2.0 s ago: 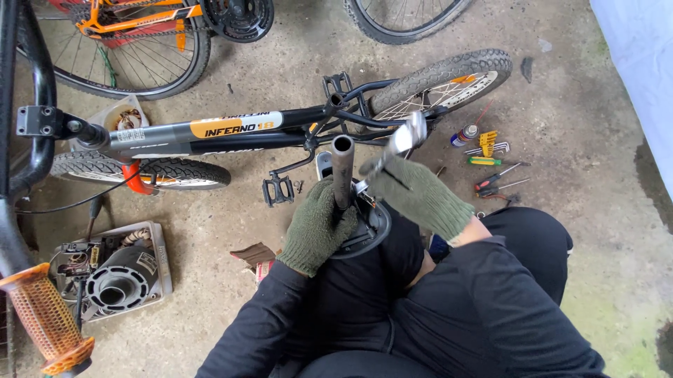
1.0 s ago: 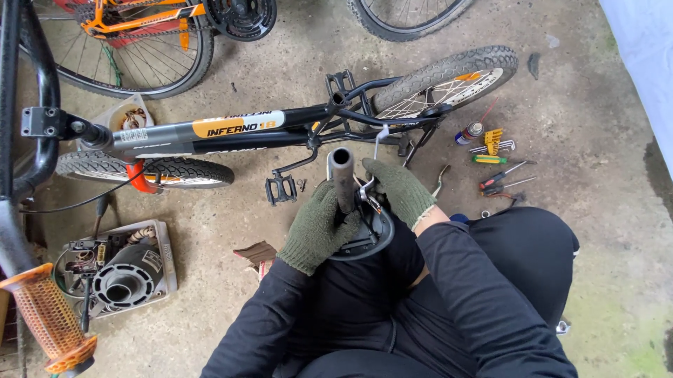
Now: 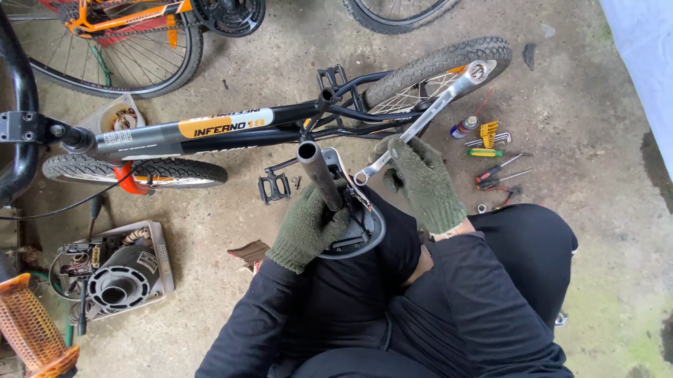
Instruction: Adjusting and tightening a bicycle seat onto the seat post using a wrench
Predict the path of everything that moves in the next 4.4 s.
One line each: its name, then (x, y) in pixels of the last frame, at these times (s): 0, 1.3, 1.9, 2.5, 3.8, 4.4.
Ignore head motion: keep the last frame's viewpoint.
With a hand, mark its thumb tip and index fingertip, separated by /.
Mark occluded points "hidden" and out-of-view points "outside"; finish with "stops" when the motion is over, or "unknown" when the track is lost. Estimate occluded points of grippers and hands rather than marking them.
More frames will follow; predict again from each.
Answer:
long silver ring wrench: (419, 126) (424, 127) (437, 122) (436, 143) (403, 244) (403, 194)
right hand: (387, 152)/(386, 151) (390, 151)/(388, 140) (396, 159)/(396, 129) (403, 151)/(401, 141) (360, 228)/(364, 192) (390, 196)/(370, 167)

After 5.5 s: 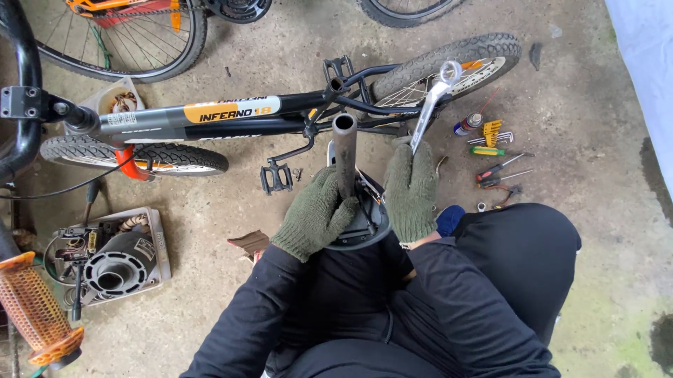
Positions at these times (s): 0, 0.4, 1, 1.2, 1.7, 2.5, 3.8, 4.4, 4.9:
long silver ring wrench: (423, 126) (448, 145) (433, 176) (421, 206) (413, 234) (384, 120) (429, 229) (429, 204) (391, 119)
left hand: (352, 204)/(354, 180) (356, 206)/(352, 174) (357, 203)/(357, 180) (356, 206)/(358, 185) (356, 204)/(357, 182) (359, 207)/(360, 179) (367, 189)/(357, 172) (363, 203)/(366, 181) (365, 202)/(367, 178)
right hand: (400, 155)/(394, 148) (425, 155)/(416, 153) (393, 173)/(402, 170) (381, 189)/(387, 182) (391, 202)/(386, 190) (372, 138)/(370, 138) (401, 196)/(389, 186) (395, 185)/(386, 183) (371, 118)/(379, 115)

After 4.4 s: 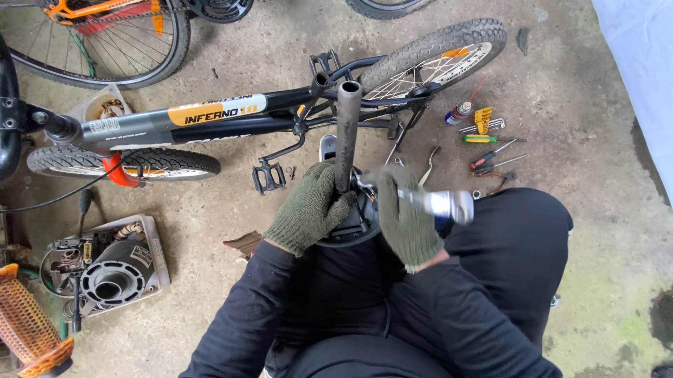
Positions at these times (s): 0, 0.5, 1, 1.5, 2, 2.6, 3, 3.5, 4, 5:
bicycle saddle with seat post: (344, 195) (345, 195) (347, 195) (345, 194) (339, 200) (339, 202) (344, 202) (377, 154) (367, 152) (331, 86)
long silver ring wrench: (413, 197) (373, 113) (375, 123) (375, 117) (381, 174) (381, 176) (385, 183) (409, 206) (403, 220) (410, 171)
left hand: (349, 200)/(351, 177) (351, 198)/(351, 174) (366, 212)/(353, 162) (361, 195)/(343, 156) (347, 209)/(322, 156) (318, 196)/(318, 181) (321, 209)/(313, 184) (342, 193)/(323, 141) (342, 159)/(341, 119) (309, 160)/(294, 86)
right hand: (379, 180)/(369, 179) (352, 114)/(361, 110) (355, 119)/(361, 106) (359, 117)/(363, 127) (360, 187)/(366, 177) (357, 190)/(363, 176) (369, 209)/(378, 174) (390, 170)/(371, 162) (381, 160)/(367, 154) (422, 154)/(407, 157)

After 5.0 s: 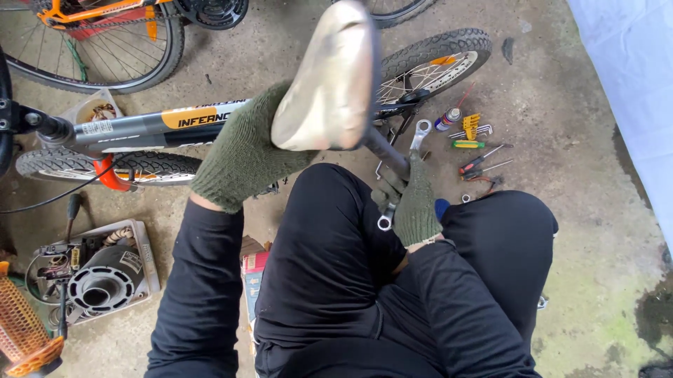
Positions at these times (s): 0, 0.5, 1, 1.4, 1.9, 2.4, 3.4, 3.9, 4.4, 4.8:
bicycle saddle with seat post: (332, 89) (421, 95) (428, 64) (404, 68) (395, 73) (369, 76) (395, 95) (318, 144) (311, 179) (329, 210)
long silver ring wrench: (405, 173) (393, 189) (389, 185) (385, 186) (383, 189) (379, 188) (370, 192) (462, 154) (499, 155) (475, 177)
left hand: (311, 156)/(299, 86) (266, 103)/(319, 75) (339, 102)/(345, 60) (336, 98)/(327, 58) (334, 87)/(329, 52) (305, 81)/(325, 44) (324, 103)/(353, 77) (308, 93)/(254, 53) (281, 136)/(302, 131) (301, 140)/(305, 141)
right hand: (416, 157)/(403, 160) (406, 160)/(395, 166) (397, 160)/(389, 171) (396, 164)/(390, 178) (391, 170)/(384, 182) (391, 176)/(385, 184) (385, 177)/(375, 182) (456, 144)/(444, 149) (467, 157)/(461, 148) (408, 187)/(433, 172)

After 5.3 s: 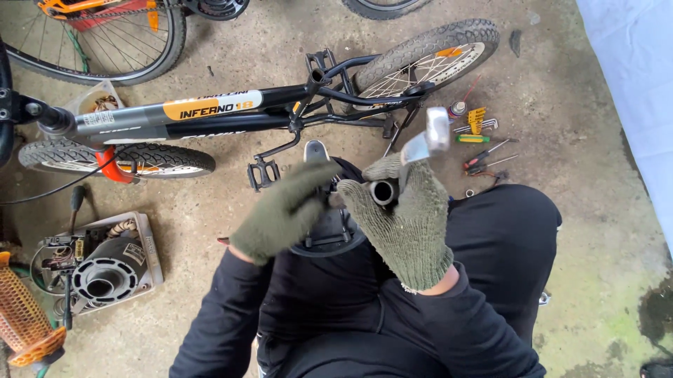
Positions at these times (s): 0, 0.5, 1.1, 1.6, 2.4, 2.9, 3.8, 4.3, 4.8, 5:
long silver ring wrench: (410, 158) (409, 139) (422, 163) (427, 152) (433, 160) (384, 224) (349, 128) (391, 130) (426, 211) (406, 231)
left hand: (322, 201)/(339, 168) (333, 205)/(333, 181) (317, 206)/(327, 188) (330, 194)/(327, 176) (339, 204)/(330, 178) (338, 203)/(335, 177) (343, 216)/(335, 182) (335, 198)/(338, 174) (339, 211)/(339, 183) (340, 211)/(339, 181)
right hand: (346, 189)/(374, 175) (392, 153)/(373, 154) (407, 156)/(387, 166) (450, 145)/(420, 137) (430, 148)/(416, 177) (360, 212)/(357, 216) (339, 123)/(337, 126) (376, 134)/(367, 124) (382, 200)/(380, 187) (367, 205)/(369, 195)

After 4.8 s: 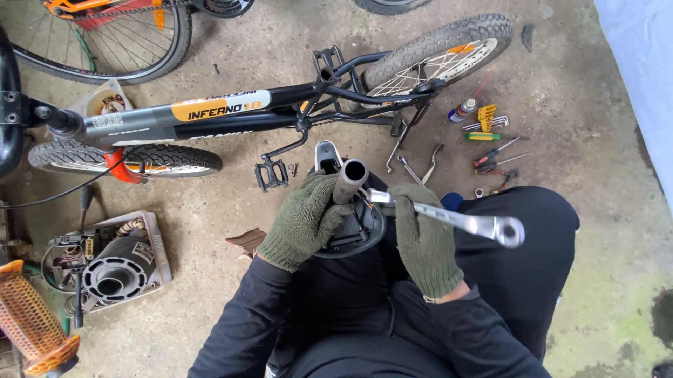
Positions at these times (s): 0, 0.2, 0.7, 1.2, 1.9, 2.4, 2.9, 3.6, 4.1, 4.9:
long silver ring wrench: (436, 213) (416, 234) (407, 242) (364, 118) (418, 196) (406, 232) (384, 130) (384, 162) (390, 153) (384, 160)
left hand: (347, 213)/(347, 184) (348, 213)/(348, 182) (349, 214)/(349, 182) (360, 217)/(350, 185) (359, 209)/(345, 176) (357, 214)/(355, 181) (359, 210)/(349, 174) (351, 197)/(350, 176) (350, 174)/(348, 160) (302, 172)/(320, 165)
right hand: (392, 202)/(390, 189) (376, 206)/(378, 196) (376, 206)/(372, 197) (343, 127)/(355, 150) (377, 173)/(377, 158) (370, 191)/(370, 176) (355, 148)/(358, 154) (386, 157)/(360, 150) (365, 166)/(357, 151) (346, 201)/(350, 191)

